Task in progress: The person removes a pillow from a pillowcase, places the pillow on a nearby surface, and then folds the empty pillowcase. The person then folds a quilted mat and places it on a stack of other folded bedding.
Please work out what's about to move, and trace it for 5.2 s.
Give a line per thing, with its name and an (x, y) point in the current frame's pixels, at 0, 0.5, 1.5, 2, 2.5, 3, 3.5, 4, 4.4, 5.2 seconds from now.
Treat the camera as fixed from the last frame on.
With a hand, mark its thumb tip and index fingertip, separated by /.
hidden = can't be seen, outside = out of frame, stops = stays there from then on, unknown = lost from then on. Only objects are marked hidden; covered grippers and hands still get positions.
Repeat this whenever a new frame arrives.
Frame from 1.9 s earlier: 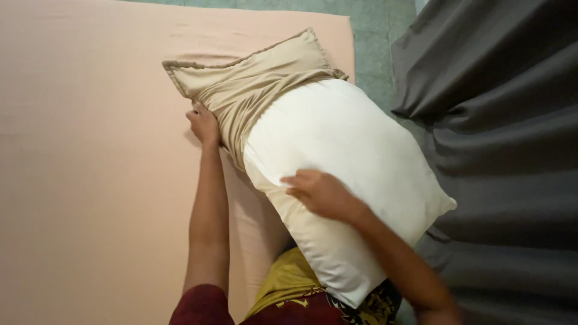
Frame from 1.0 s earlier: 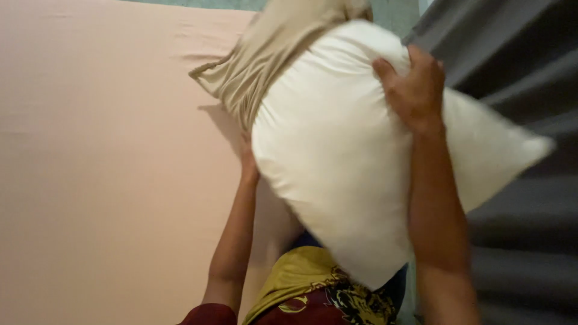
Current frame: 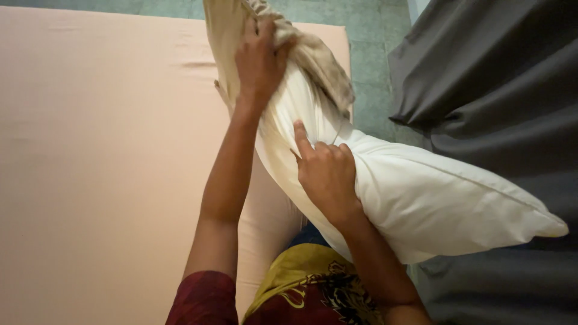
white pillow: (375, 181) (351, 165) (358, 141) (356, 143) (355, 143) (361, 139) (380, 159) (369, 181) (368, 177) (384, 175)
beige zippered pillowcase: (284, 45) (293, 21) (246, 129) (243, 144) (253, 155) (270, 138) stops
left hand: (292, 36)/(278, 19) (249, 3)/(238, 3) (245, 80)/(226, 77) (224, 113)/(212, 109) (223, 131)/(206, 124) (293, 135)/(271, 150) (293, 163)/(284, 190) (342, 174)/(345, 139) (341, 165)/(353, 149) (378, 153)/(360, 158)
right hand: (307, 158)/(299, 123) (347, 162)/(340, 133) (388, 126)/(408, 103) (383, 131)/(402, 113) (416, 133)/(421, 139) (418, 132)/(423, 134) (483, 157)/(488, 140) (423, 178)/(427, 165) (427, 183)/(437, 178) (440, 204)/(438, 204)

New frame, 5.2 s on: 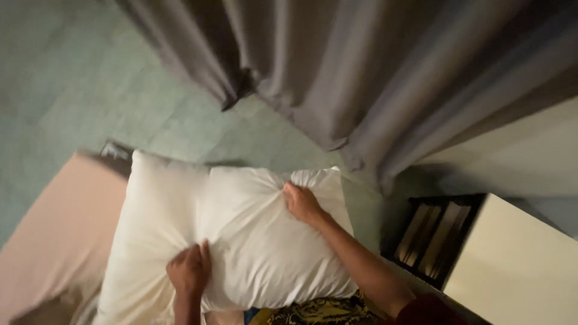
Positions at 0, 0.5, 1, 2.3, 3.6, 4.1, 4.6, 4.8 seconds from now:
white pillow: (230, 239) outside outside outside outside outside outside outside
left hand: (204, 241)/(199, 261) (318, 197)/(300, 203) (444, 236)/(423, 230) outside/(564, 273) (497, 259)/(513, 241) (460, 222)/(456, 206) (400, 179)/(394, 162) (354, 167)/(343, 152)
right hand: (287, 194)/(286, 194) (415, 195)/(413, 184) (550, 274)/(551, 263) outside outside (481, 243)/(490, 239) (403, 188)/(406, 178) (369, 178)/(367, 160)

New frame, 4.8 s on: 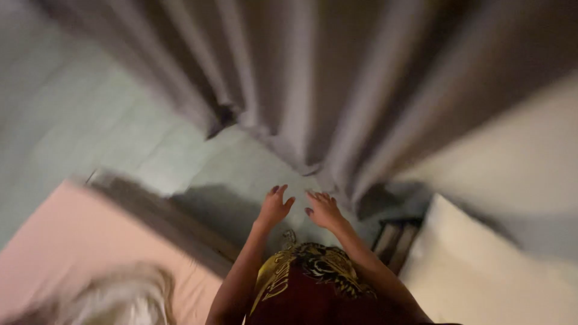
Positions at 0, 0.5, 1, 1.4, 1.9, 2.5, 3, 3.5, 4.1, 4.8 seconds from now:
beige zippered pillowcase: (113, 300) (113, 300) (113, 300) (113, 300) (113, 300) (113, 300) outside (125, 313) outside outside
left hand: (295, 199)/(287, 186) (242, 221)/(216, 210) (226, 232)/(199, 231) (201, 216)/(173, 210) (201, 229)/(174, 224) (171, 286)/(140, 290) outside outside outside outside
right hand: (305, 210)/(307, 193) (258, 209)/(243, 189) (241, 216)/(223, 198) (206, 205)/(189, 186) (212, 207)/(197, 187) (176, 265)/(154, 248) (148, 297)/(134, 283) (154, 295)/(155, 275) (168, 300)/(165, 296) (162, 301)/(159, 291)

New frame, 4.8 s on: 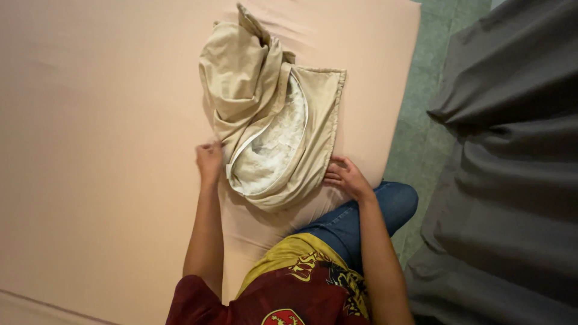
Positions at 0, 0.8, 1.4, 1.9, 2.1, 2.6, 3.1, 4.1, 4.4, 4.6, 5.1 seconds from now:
beige zippered pillowcase: (271, 117) (273, 124) (277, 131) (299, 149) (308, 76) (339, 90) (324, 88) (325, 101) stops
left hand: (218, 141)/(209, 145) (241, 133)/(235, 128) (237, 163)/(238, 151) (231, 109)/(235, 105) (228, 21)/(233, 12) (220, 76)/(221, 39) (245, 116)/(248, 115) (244, 119)/(246, 122) (240, 122)/(246, 118) stops
right hand: (331, 167)/(332, 157) (329, 193)/(323, 197) (340, 143)/(342, 138) (385, 136)/(385, 127) (404, 76)/(401, 70) (467, 150)/(471, 128) (371, 151)/(385, 133) (266, 130)/(269, 124) (269, 115)/(271, 104) (271, 113)/(274, 112) (271, 119)/(274, 116)

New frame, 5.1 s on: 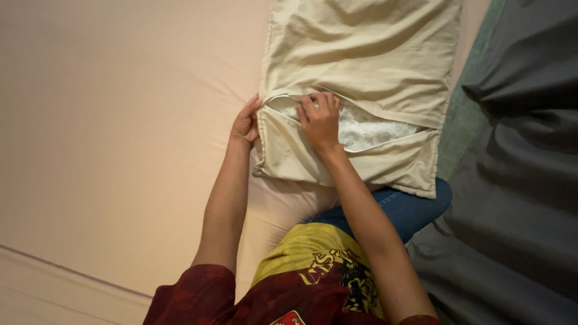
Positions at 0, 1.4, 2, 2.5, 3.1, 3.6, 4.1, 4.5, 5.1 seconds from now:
left hand: (265, 101)/(268, 90) (264, 106)/(269, 88) (262, 105)/(267, 86) (262, 104)/(268, 85) (262, 103)/(268, 82) (261, 102)/(268, 81) (258, 101)/(264, 81) (250, 98)/(241, 93) (317, 117)/(311, 99)
right hand: (298, 104)/(302, 100) (274, 106)/(278, 107) (293, 107)/(294, 109) (308, 106)/(309, 108) (332, 107)/(333, 107) (358, 110)/(358, 110) (370, 117)/(370, 117) (379, 125)/(374, 121) (379, 120)/(381, 109)

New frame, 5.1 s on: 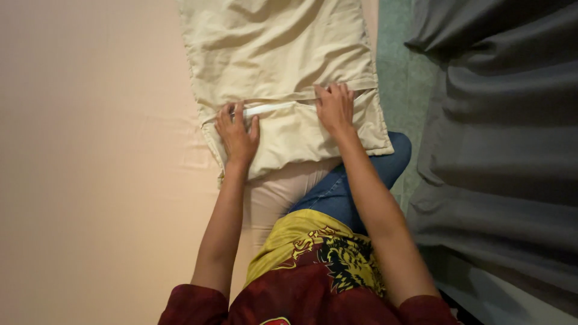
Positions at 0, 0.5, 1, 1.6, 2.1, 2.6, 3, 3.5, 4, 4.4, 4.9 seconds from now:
beige zippered pillowcase: (284, 68) (283, 70) (282, 72) (282, 72) (279, 70) (279, 67) (278, 67) (276, 66) stops
left hand: (256, 118)/(242, 102) (255, 114)/(248, 106) (253, 113)/(246, 106) (254, 116)/(246, 107) (254, 117)/(246, 108) (254, 117)/(246, 108) (253, 117)/(246, 107) (252, 117)/(246, 108) (252, 117)/(245, 108) (326, 112)/(329, 96) (360, 92)/(355, 93)
right hand: (316, 100)/(314, 90) (312, 86)/(311, 81) (295, 107)/(299, 106) (308, 105)/(310, 107) (338, 100)/(341, 101) (361, 94)/(363, 97) (375, 91)/(378, 95) (379, 94)/(382, 95) (370, 93)/(373, 94) stops

